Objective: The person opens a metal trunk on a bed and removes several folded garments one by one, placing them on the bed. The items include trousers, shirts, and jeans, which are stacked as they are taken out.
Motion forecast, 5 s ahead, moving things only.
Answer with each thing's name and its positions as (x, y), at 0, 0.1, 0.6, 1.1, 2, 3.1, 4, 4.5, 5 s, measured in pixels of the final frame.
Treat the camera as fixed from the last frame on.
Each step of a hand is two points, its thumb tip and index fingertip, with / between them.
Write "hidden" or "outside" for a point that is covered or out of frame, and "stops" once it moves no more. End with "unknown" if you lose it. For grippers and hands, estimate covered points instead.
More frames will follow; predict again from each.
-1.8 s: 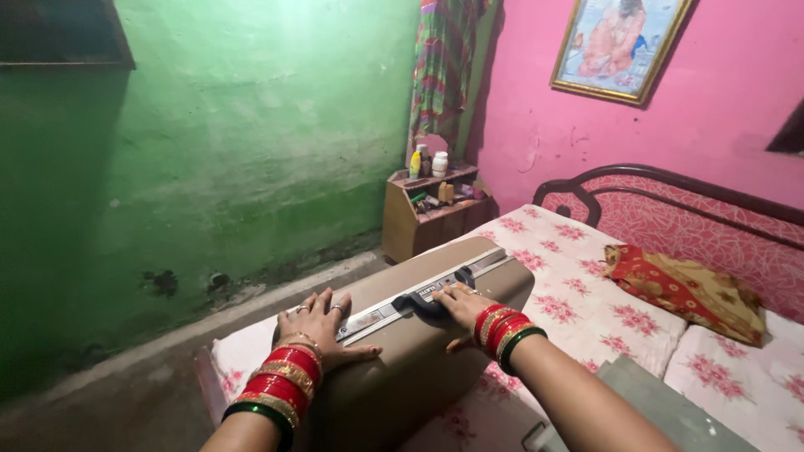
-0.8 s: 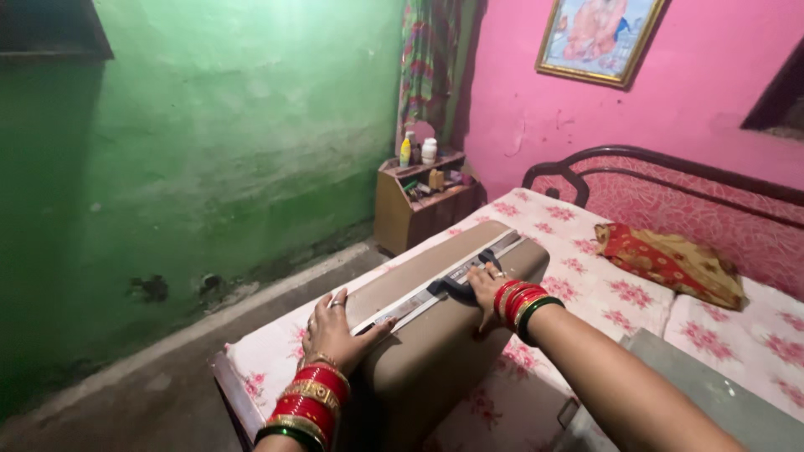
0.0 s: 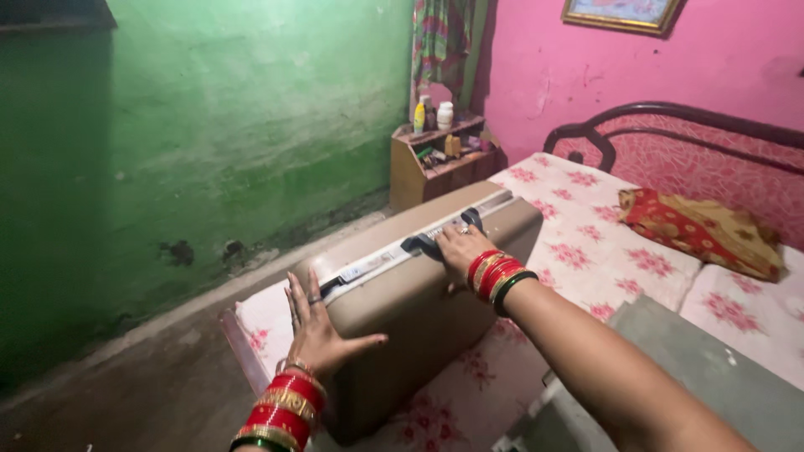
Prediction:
tan hard-shell suitcase: (421, 301) (427, 301) (414, 255) (421, 213) (443, 203) (454, 202) (437, 196) (439, 191) (494, 187)
left hand: (382, 341)/(305, 263) (385, 340)/(310, 267) (392, 261)/(352, 190) (344, 183)/(344, 141) (442, 167)/(435, 148) (467, 166)/(472, 156) (455, 159)/(453, 149) (452, 166)/(447, 153) (497, 157)/(499, 147)
right hand: (453, 292)/(440, 233) (457, 294)/(442, 233) (470, 246)/(468, 199) (400, 211)/(436, 173) (440, 200)/(455, 163) (536, 206)/(582, 219) (536, 164)/(563, 166) (522, 175)/(545, 179) (568, 203)/(597, 214)

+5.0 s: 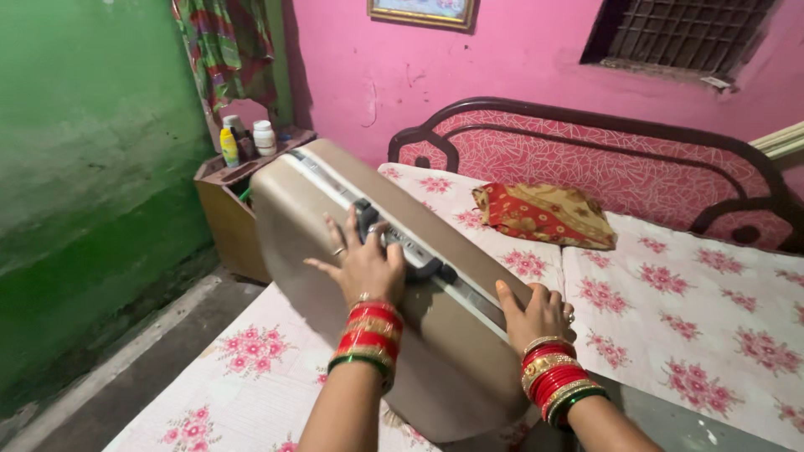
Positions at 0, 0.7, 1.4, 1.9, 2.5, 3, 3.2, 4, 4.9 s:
tan hard-shell suitcase: (396, 289) (391, 296) (391, 288) (389, 283) (396, 285) (401, 289) (398, 290) (415, 295) (415, 295)
left hand: (391, 249)/(388, 231) (399, 257)/(356, 225) (398, 232)/(374, 215) (395, 229)/(378, 203) (395, 298)/(380, 254) (380, 347)/(369, 308) (365, 362)/(355, 321) outside outside
right hand: (499, 290)/(532, 290) (475, 309)/(516, 276) (464, 352)/(519, 264) (486, 345)/(520, 250) (481, 339)/(490, 260) (496, 386)/(470, 304) (503, 400)/(471, 315) outside outside

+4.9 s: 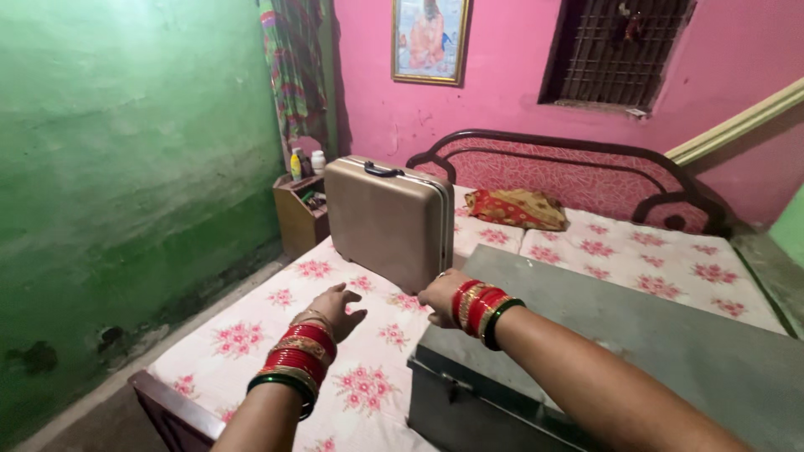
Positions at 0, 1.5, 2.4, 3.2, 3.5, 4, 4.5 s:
left hand: (363, 314)/(357, 298) (446, 405)/(408, 384) (441, 396)/(429, 399) (463, 418)/(433, 399) (456, 421)/(431, 391) (446, 420)/(431, 398) (447, 414)/(426, 391)
right hand: (433, 320)/(429, 306) (506, 425)/(473, 371) (508, 429)/(476, 379) outside/(564, 402) outside/(593, 413) outside/(595, 420) outside/(599, 419)

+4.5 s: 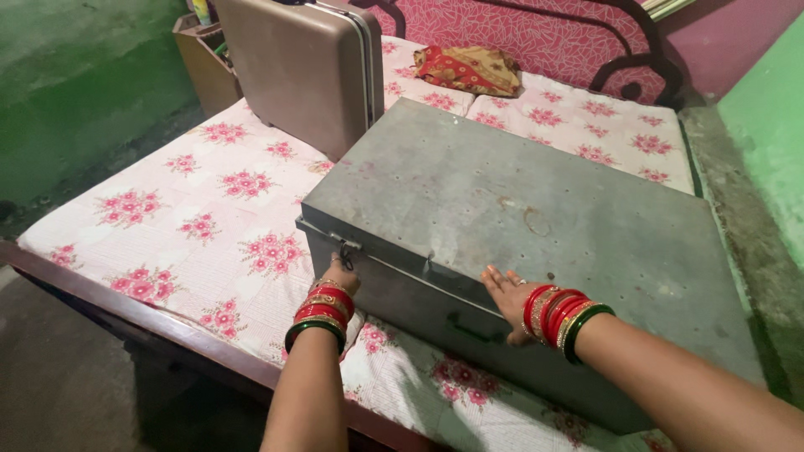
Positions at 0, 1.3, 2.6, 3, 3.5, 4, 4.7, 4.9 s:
left hand: (353, 276)/(333, 256) (549, 330)/(496, 288) (542, 345)/(530, 298) (572, 354)/(528, 297) (631, 378)/(598, 368) (637, 369)/(611, 375) (590, 378)/(566, 377) (566, 375)/(542, 371)
right hand: (516, 343)/(486, 271) (608, 352)/(554, 302) (627, 355)/(569, 316) (625, 355)/(578, 315) (608, 349)/(576, 313) (608, 346)/(575, 309) (619, 367)/(598, 358) (611, 362)/(593, 354)

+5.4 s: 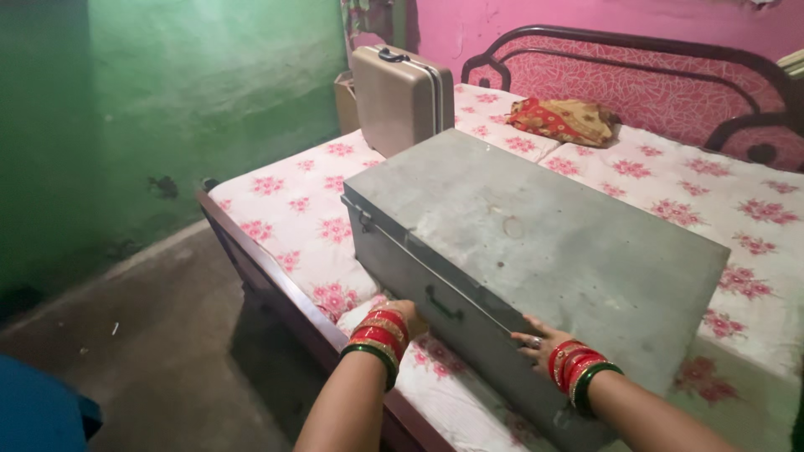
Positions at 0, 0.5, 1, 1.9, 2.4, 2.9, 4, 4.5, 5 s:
left hand: (420, 331)/(413, 325) (390, 319)/(381, 311) (412, 330)/(405, 325) (399, 342)/(387, 340) (394, 349)/(384, 346) (404, 344)/(395, 341) (347, 233)/(344, 229) (371, 236)/(363, 235) (367, 223)/(365, 232)
right hand: (567, 370)/(542, 370) (572, 374)/(572, 376) (577, 391)/(581, 389) (581, 394)/(561, 380) (566, 385)/(560, 379) (532, 363)/(522, 357) (409, 239)/(389, 217) stops

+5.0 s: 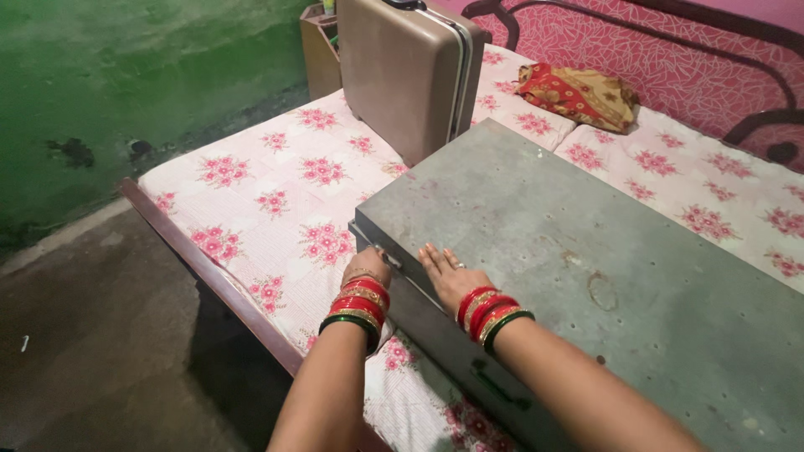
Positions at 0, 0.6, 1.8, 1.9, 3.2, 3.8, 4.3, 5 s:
grey metal trunk with hinged lid: (584, 295) (620, 284) (634, 209) (635, 206) (662, 192) (685, 185) (699, 157) (690, 165)
left hand: (382, 252)/(376, 260) (393, 199)/(390, 210) (482, 109)/(467, 34) (498, 116)/(493, 36) (597, 128)/(609, 19) (627, 122)/outside (657, 83)/outside (687, 88)/outside
right hand: (454, 289)/(422, 245) (480, 287)/(458, 200) (604, 131)/(581, 84) (608, 129)/(584, 82) (689, 163)/(675, 83) (735, 128)/(742, 35) (783, 126)/(785, 56) outside

